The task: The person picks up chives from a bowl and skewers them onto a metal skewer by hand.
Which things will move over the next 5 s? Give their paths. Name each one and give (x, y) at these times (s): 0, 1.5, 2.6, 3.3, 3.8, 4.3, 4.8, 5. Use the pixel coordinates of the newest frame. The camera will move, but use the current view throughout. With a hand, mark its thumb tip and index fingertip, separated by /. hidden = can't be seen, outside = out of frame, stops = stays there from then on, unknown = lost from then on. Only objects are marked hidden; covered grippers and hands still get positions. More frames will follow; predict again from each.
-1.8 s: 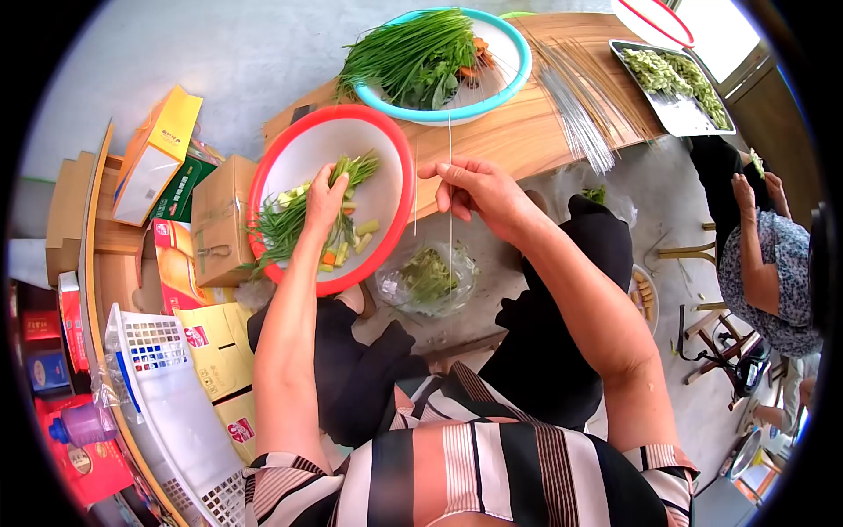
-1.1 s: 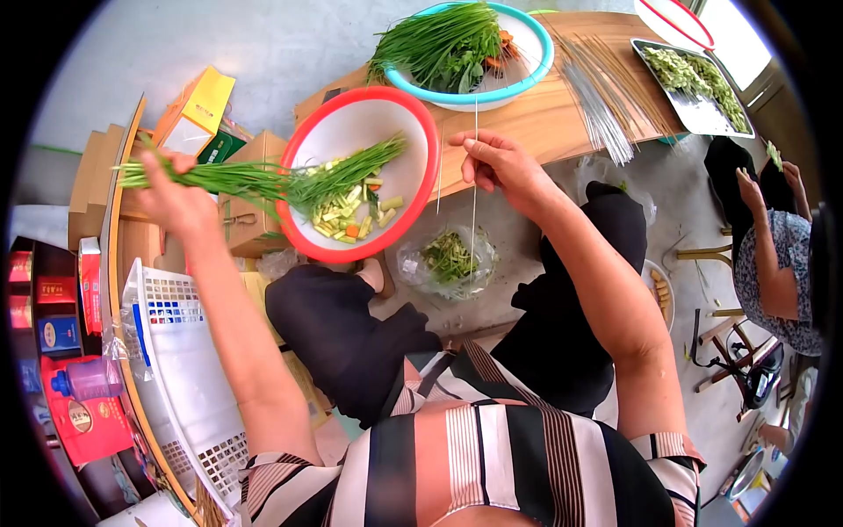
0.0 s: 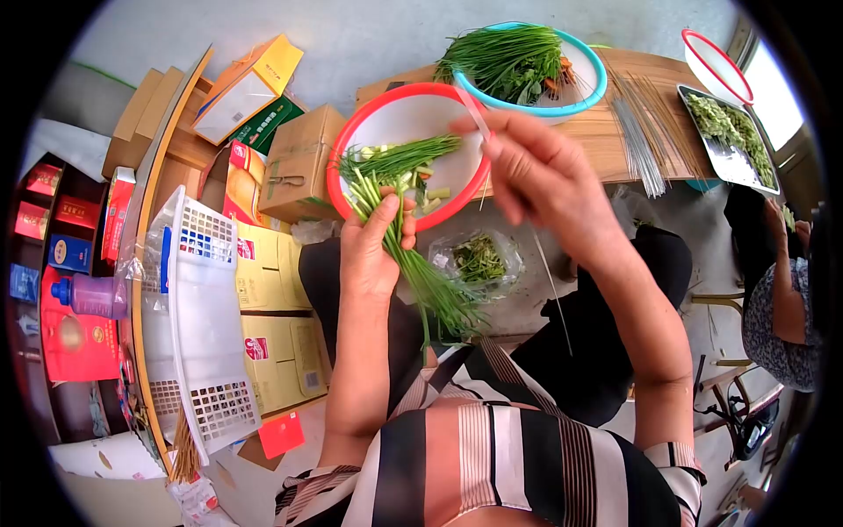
thin metal skewer: (529, 221) (531, 273) (539, 275) (541, 274) (541, 275) (544, 268) (536, 239) (539, 238)
bunch of green chives: (407, 257) (447, 235) hidden (455, 241) (451, 240) (460, 244) (477, 252) (480, 254)
left hand: (391, 199)/(390, 192) (453, 197)/(452, 190) unknown
right hand: (499, 138)/(465, 133) (493, 227)/(471, 208) (502, 227)/(477, 208) (502, 230)/(478, 207) (501, 231)/(478, 213) (504, 210)/(504, 224) (503, 203)/(499, 204) (504, 206)/(500, 209)

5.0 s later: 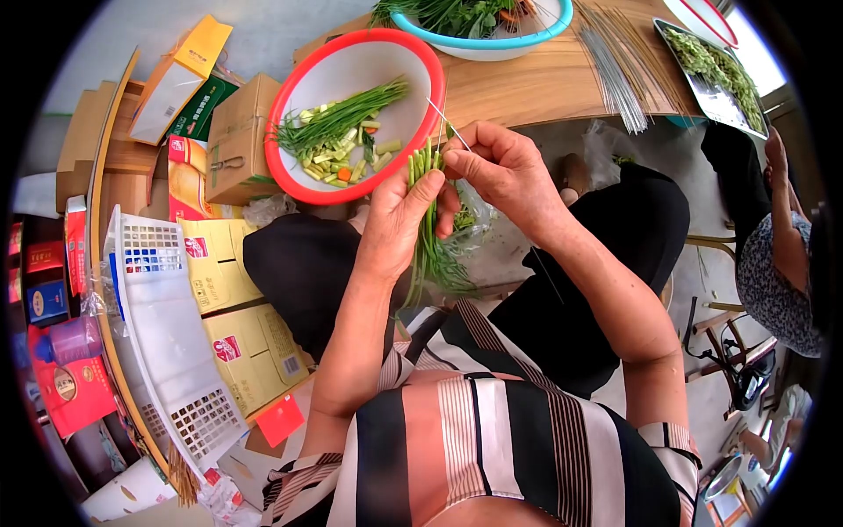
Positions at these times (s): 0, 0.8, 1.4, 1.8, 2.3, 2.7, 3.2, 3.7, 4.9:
thin metal skewer: (502, 194) (520, 180) (509, 199) (494, 221) (495, 222) (495, 222) (495, 224) (494, 224) (503, 199)
bunch of green chives: (428, 221) (344, 231) (400, 222) (395, 221) (396, 223) (395, 224) (393, 223) (388, 224) (425, 232)
left hand: (436, 170)/(453, 168) (336, 170)/(339, 165) (412, 161)/(418, 158) (393, 155)/(399, 152) (395, 157)/(401, 154) (395, 159)/(401, 156) (395, 162)/(397, 160) (396, 166)/(398, 164) (456, 190)/(459, 188)
right hand: (451, 158)/(447, 162) (469, 142)/(464, 151) (470, 163)/(466, 168) (453, 189)/(448, 198) (452, 192)/(445, 198) (452, 193)/(445, 200) (451, 195)/(444, 202) (449, 196)/(441, 207) (450, 175)/(447, 181)

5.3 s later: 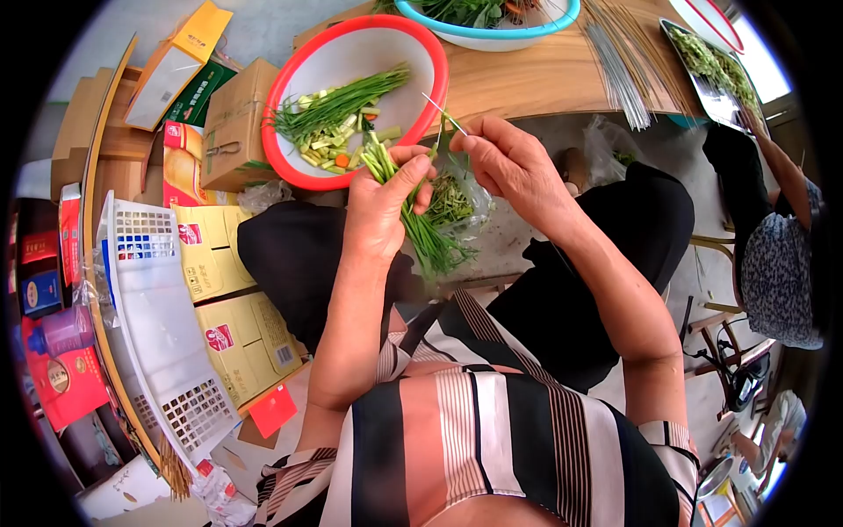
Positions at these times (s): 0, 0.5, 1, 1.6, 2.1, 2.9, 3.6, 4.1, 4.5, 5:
thin metal skewer: (504, 182) (493, 206) (491, 206) (494, 207) (495, 205) (521, 170) (547, 145) (544, 143) (515, 173) (503, 185)
bunch of green chives: (411, 213) (392, 208) (391, 208) (389, 207) (396, 210) (388, 206) (326, 216) (303, 227) (348, 193) (396, 204)
left hand: (422, 160)/(426, 155) (385, 146)/(395, 141) (386, 146)/(395, 143) (391, 150)/(399, 144) (404, 153)/(409, 149) (346, 142)/(367, 147) (313, 157)/(324, 156) (275, 173)/(286, 171) (371, 149)/(373, 134) (427, 154)/(434, 149)
right hand: (465, 147)/(461, 157) (454, 176)/(448, 190) (453, 177)/(448, 191) (455, 177)/(450, 191) (455, 174)/(452, 190) (491, 123)/(477, 138) (521, 97)/(504, 113) (523, 98)/(505, 109) (481, 136)/(465, 154) (469, 165)/(464, 182)

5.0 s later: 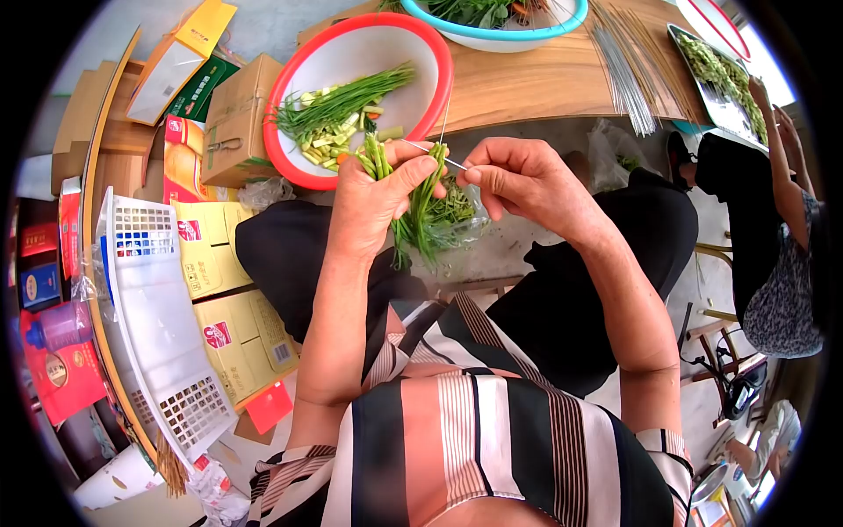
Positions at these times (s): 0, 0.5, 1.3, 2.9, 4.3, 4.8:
thin metal skewer: (506, 192) (510, 180) (517, 167) (489, 200) (500, 165) (513, 164)
bunch of green chives: (396, 208) (402, 214) (404, 207) (383, 202) (430, 209) (414, 211)
left hand: (429, 159)/(437, 153) (447, 163)/(442, 160) (412, 151)/(426, 153) (382, 143)/(389, 137) (476, 178)/(471, 176) (420, 154)/(441, 167)
right hand: (471, 171)/(466, 188) (467, 153)/(469, 158) (473, 147)/(476, 155) (464, 183)/(456, 195) (461, 158)/(461, 156) (476, 149)/(479, 157)

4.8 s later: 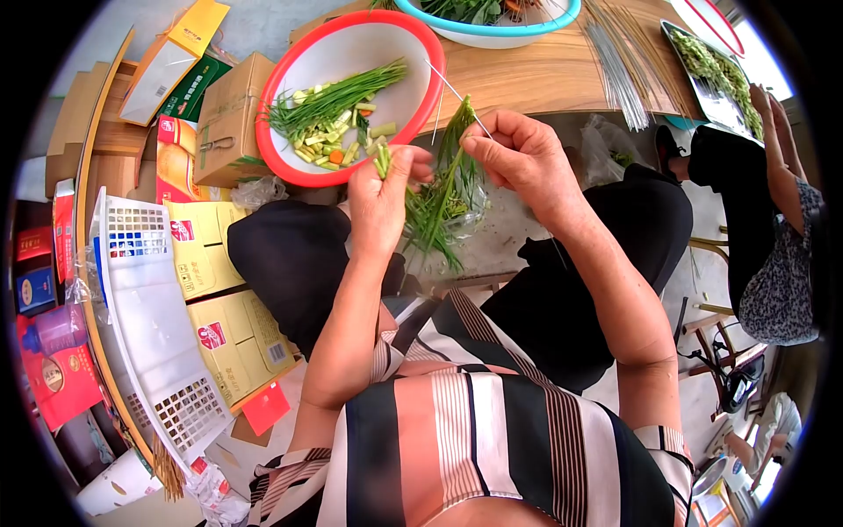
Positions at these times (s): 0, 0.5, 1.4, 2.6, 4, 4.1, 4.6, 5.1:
thin metal skewer: (507, 157) (499, 171) (482, 192) (490, 194) (483, 193) stops
bunch of green chives: (407, 206) (400, 205) (375, 201) (375, 206) (367, 207) (367, 207) (366, 208) (387, 213)
left hand: (413, 148)/(434, 161) (421, 153)/(422, 146) (373, 135)/(383, 131) (396, 156)/(401, 150) (370, 149)/(377, 142) (370, 149)/(377, 142) (375, 154)/(378, 146) (420, 170)/(420, 161)
right hand: (469, 142)/(472, 150) (475, 144)/(467, 160) (463, 176)/(453, 190) (462, 180)/(454, 195) (462, 178)/(449, 193) (462, 178)/(449, 193) (462, 181)/(451, 193) (457, 182)/(450, 200)

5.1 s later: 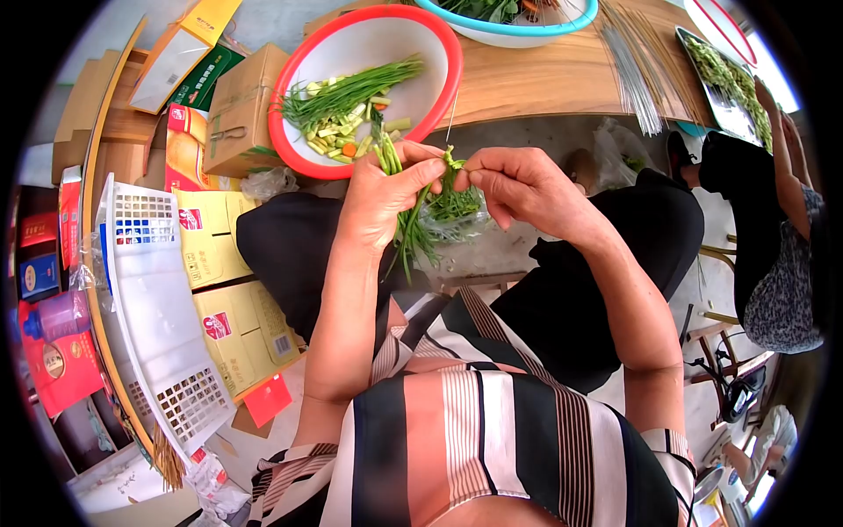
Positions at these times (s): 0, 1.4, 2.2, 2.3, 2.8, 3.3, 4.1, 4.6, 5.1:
thin metal skewer: (501, 192) (519, 166) (503, 192) (503, 192) (502, 194) (502, 195) (521, 173) (514, 164) (513, 167)
bunch of green chives: (403, 207) (439, 202) (393, 187) (394, 188) (394, 189) (391, 188) (409, 189) (447, 215) (443, 210)
left hand: (438, 165)/(438, 157) (459, 153)/(471, 156) (398, 128)/(401, 124) (398, 127)/(400, 124) (397, 128)/(400, 123) (400, 132)/(399, 124) (420, 131)/(435, 136) (490, 175)/(494, 191) (474, 169)/(485, 186)
right hand: (476, 179)/(468, 196) (484, 155)/(489, 159) (478, 168)/(469, 187) (477, 169)/(469, 188) (477, 172)/(469, 189) (480, 175)/(472, 193) (494, 148)/(485, 163) (474, 160)/(472, 154) (478, 162)/(478, 166)

